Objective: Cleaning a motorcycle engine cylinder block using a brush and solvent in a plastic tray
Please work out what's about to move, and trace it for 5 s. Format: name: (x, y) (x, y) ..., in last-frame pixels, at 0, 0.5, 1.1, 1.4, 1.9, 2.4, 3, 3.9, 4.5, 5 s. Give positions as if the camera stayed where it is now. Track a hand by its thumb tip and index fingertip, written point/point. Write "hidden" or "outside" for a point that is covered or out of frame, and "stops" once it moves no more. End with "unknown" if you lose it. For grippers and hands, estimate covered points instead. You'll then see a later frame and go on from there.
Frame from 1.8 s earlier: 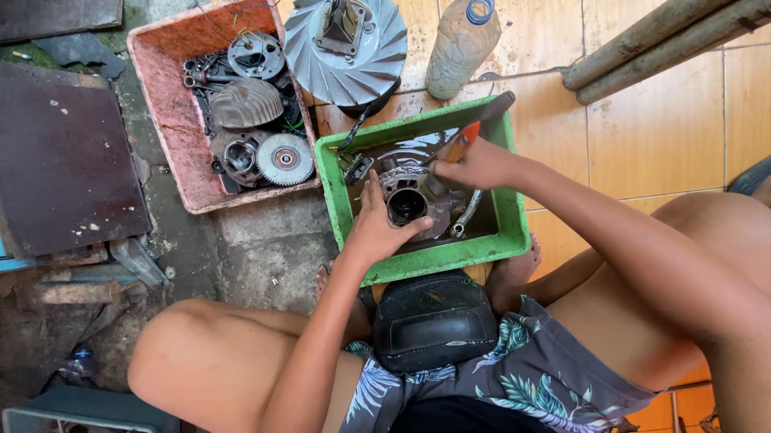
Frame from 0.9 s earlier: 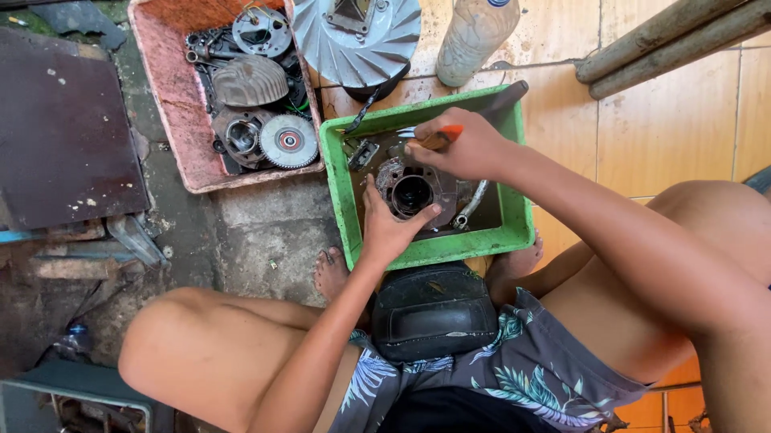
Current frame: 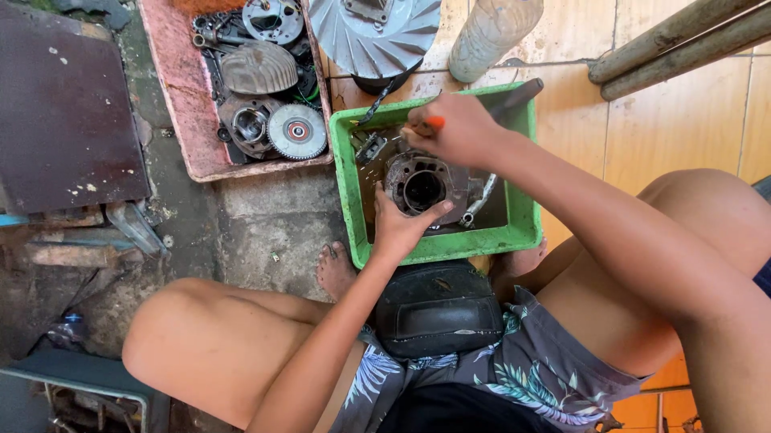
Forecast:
orange-handled paintbrush: (423, 127) (429, 117) (434, 138) (405, 108) (395, 153) (395, 153) (395, 161) (399, 147) (408, 132) (437, 129)
left hand: (450, 206)/(378, 183) (447, 207)/(381, 183) (448, 204)/(381, 183) (445, 207)/(379, 187) (444, 211)/(381, 188) (364, 176)/(359, 184) (374, 165)/(381, 167) (384, 156)/(384, 146) (390, 142)/(392, 123) (426, 135)/(425, 138)
right hand: (407, 141)/(424, 137) (418, 140)/(436, 130) (427, 150)/(451, 146) (425, 155)/(448, 156) (446, 125)/(441, 119) (402, 142)/(405, 143) (431, 148)/(437, 153) (414, 147)/(426, 157) (430, 134)/(430, 127) (447, 136)/(461, 117)

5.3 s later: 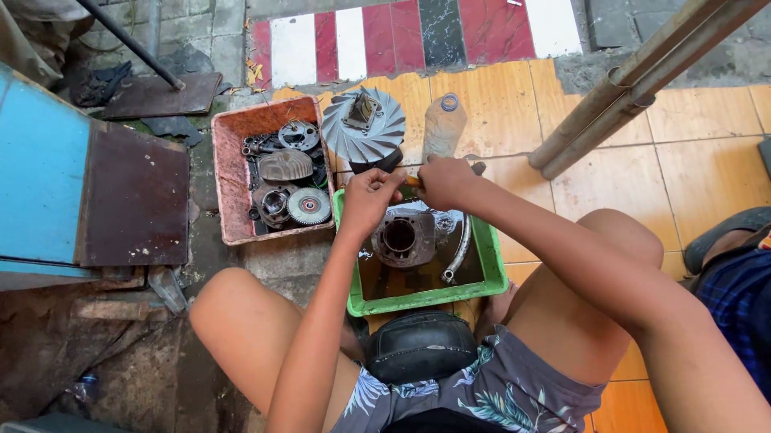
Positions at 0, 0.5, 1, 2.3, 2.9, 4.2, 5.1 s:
orange-handled paintbrush: (413, 182) (440, 194) (468, 194) (475, 168) (423, 221) (427, 232) (429, 238)
left hand: (404, 174)/(401, 183) (448, 217)/(434, 196) (461, 229)/(463, 250) (466, 270)/(474, 298) (387, 276)/(361, 274) (403, 254)/(387, 222) (404, 255)/(393, 220)
right hand: (421, 192)/(428, 185) (423, 206)/(436, 201) (454, 199)/(459, 198) (462, 178)/(471, 183) (421, 232)/(423, 233) (420, 240)/(421, 239) (422, 242)/(422, 241)

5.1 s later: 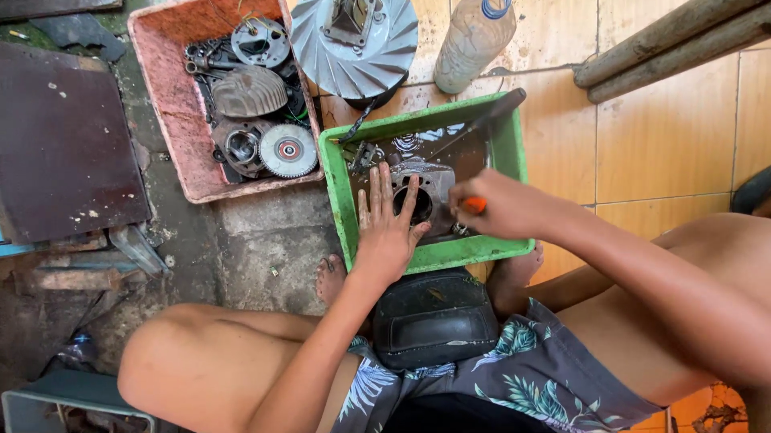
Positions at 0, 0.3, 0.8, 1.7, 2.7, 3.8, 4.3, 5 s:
orange-handled paintbrush: (466, 207) (466, 184) (462, 207) (467, 223) (467, 210) (456, 251) (488, 205) (488, 206)
left hand: (430, 222)/(416, 176) (430, 223)/(416, 175) (429, 222)/(416, 175) (427, 221)/(415, 178) (422, 238)/(419, 180) (412, 231)/(415, 175) stops
right hand: (457, 213)/(456, 210) (457, 196)/(455, 191) (455, 223)/(453, 221) (464, 233)/(464, 232) (453, 213)/(446, 207) (443, 261)/(438, 259) (478, 203)/(475, 202) (473, 211)/(467, 212)

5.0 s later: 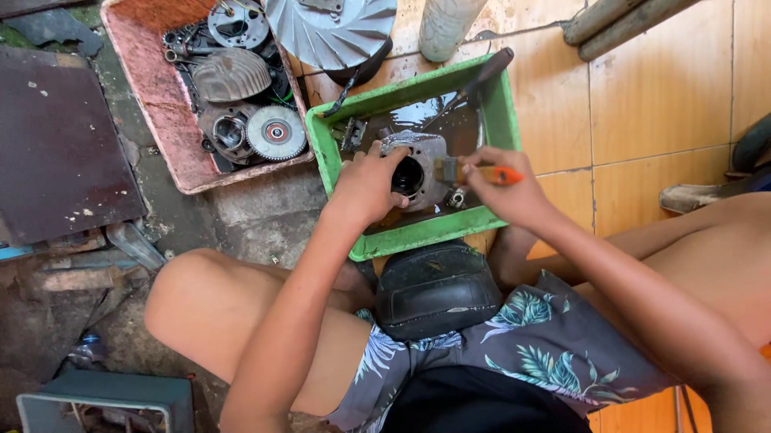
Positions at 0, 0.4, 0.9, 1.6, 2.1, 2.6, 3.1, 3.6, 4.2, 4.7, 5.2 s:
orange-handled paintbrush: (477, 173) (463, 191) (461, 203) (464, 191) (438, 239) (441, 232) (433, 243) (454, 200) (466, 177) (447, 206) (477, 168)
right hand: (462, 180)/(457, 181) (451, 200)/(446, 196) (447, 211)/(446, 213) (456, 198)/(456, 198) (428, 245)/(434, 251) (440, 236)/(430, 233) (438, 246)/(423, 244) (444, 206)/(449, 205) (456, 167)/(454, 173) (439, 194)/(444, 211) (467, 158)/(475, 179)

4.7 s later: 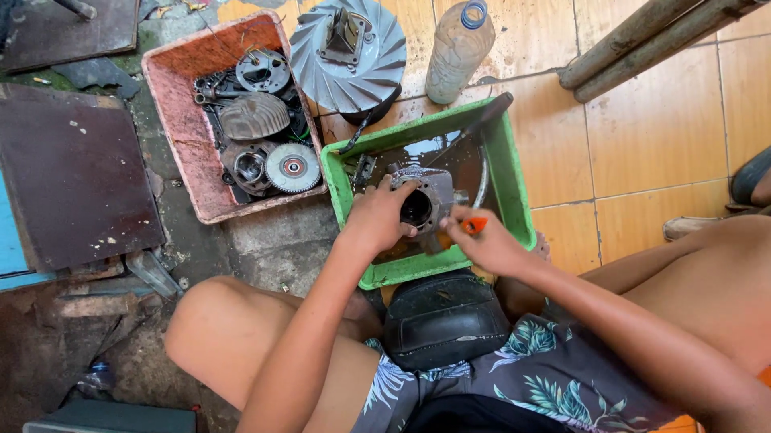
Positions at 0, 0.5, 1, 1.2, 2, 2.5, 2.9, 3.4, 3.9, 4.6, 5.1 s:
orange-handled paintbrush: (455, 233) (483, 198) (467, 222) (485, 196) (494, 189) (487, 201) (493, 192) (493, 168) (492, 166) (480, 175) (475, 190)
right hand: (447, 223)/(452, 239) (473, 189)/(481, 208) (455, 221)/(464, 232) (471, 189)/(483, 201) (478, 183)/(489, 195) (473, 200)/(484, 208) (477, 202)/(486, 206) (493, 156)/(496, 166) (497, 150)/(495, 161) (474, 164)/(479, 178) (461, 193)/(465, 200)

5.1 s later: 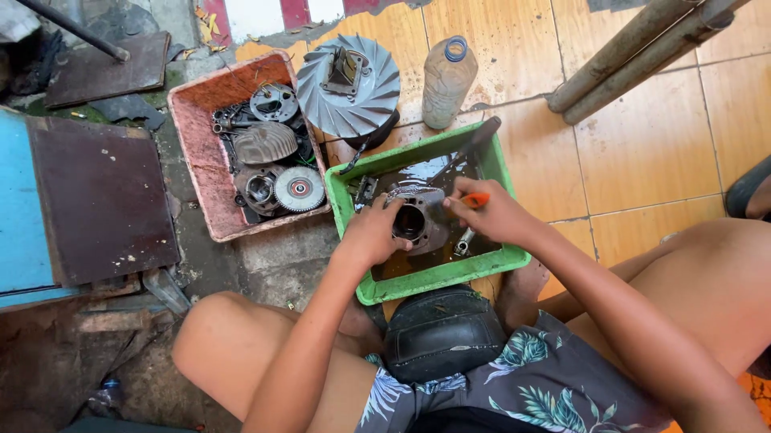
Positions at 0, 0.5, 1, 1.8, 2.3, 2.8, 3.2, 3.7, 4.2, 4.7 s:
orange-handled paintbrush: (464, 203) (444, 247) (437, 262) (399, 248) (388, 237) (378, 239) (377, 244) (381, 255) (378, 225) (385, 230)
left hand: (408, 246)/(400, 201) (412, 245)/(403, 197) (398, 252)/(399, 211) (350, 240)/(353, 210) (461, 285)/(464, 266) (470, 263)/(473, 244) (436, 241)/(439, 226) (427, 264)/(429, 249) (419, 272)/(421, 258) (447, 261)/(450, 246)
right hand: (450, 206)/(455, 212) (439, 255)/(440, 261) (430, 272)/(432, 269) (386, 251)/(403, 255) (375, 249)/(398, 249) (372, 249)/(386, 247) (370, 248)/(383, 246) (376, 255)/(386, 250) (370, 235)/(380, 232) (385, 239)/(394, 240)

